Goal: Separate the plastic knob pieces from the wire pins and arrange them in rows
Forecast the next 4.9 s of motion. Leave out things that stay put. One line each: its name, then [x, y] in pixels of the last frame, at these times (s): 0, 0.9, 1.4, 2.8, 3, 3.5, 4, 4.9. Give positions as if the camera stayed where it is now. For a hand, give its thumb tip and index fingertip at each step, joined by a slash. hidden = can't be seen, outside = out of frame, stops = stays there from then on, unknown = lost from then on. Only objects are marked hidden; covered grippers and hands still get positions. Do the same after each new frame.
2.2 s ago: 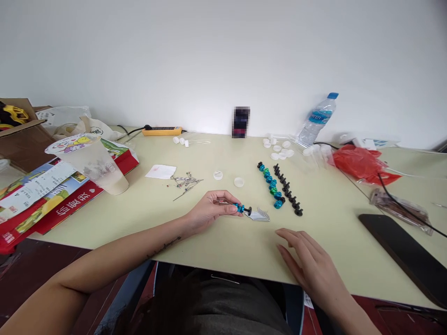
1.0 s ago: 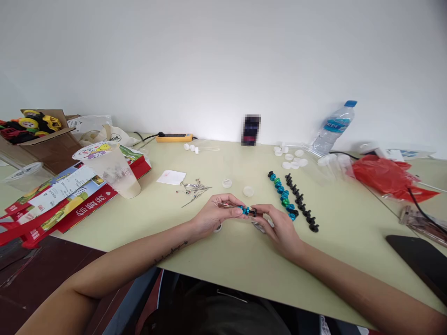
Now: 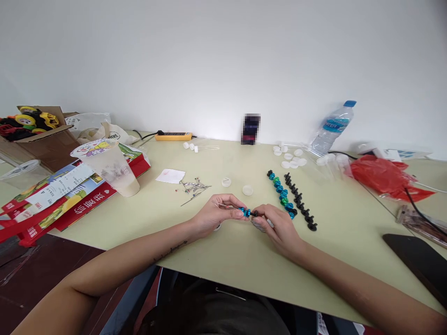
right hand: [256, 218]/[254, 218] [257, 218]/[253, 218] [258, 218]/[254, 219] [263, 220]/[252, 203] [263, 219]/[253, 201] [264, 218]/[253, 199] [266, 221]/[250, 204] [255, 218]/[253, 217]

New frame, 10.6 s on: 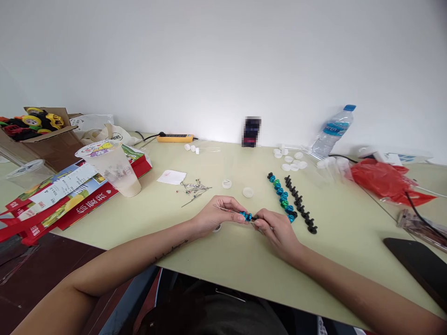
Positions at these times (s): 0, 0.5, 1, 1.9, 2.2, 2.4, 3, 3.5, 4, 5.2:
right hand: [255, 219]/[256, 226] [256, 219]/[254, 220] [255, 220]/[253, 217] [255, 219]/[254, 216] [256, 220]/[255, 222] [258, 219]/[256, 226] [258, 219]/[258, 230] [255, 220]/[253, 216] [255, 220]/[256, 225] [255, 220]/[254, 220]

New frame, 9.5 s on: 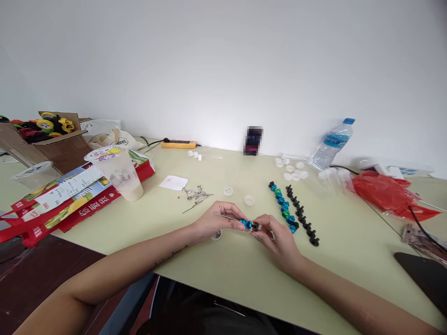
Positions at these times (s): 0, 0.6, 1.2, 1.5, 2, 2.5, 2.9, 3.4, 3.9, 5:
blue and black plastic knob piece with wire pins: [248, 224] [248, 227] [248, 227] [247, 213] [243, 213] stops
left hand: [247, 230]/[246, 221] [247, 232]/[246, 222] [247, 232]/[246, 223] [247, 215]/[247, 209] [241, 217]/[241, 210] [239, 214]/[239, 207] stops
right hand: [255, 230]/[254, 228] [256, 231]/[257, 236] [257, 229]/[258, 238] [254, 220]/[254, 220] [254, 219]/[250, 220] [250, 220]/[248, 213] [253, 217]/[248, 223] [254, 216]/[248, 226] [249, 214]/[251, 229] [249, 213]/[249, 220]

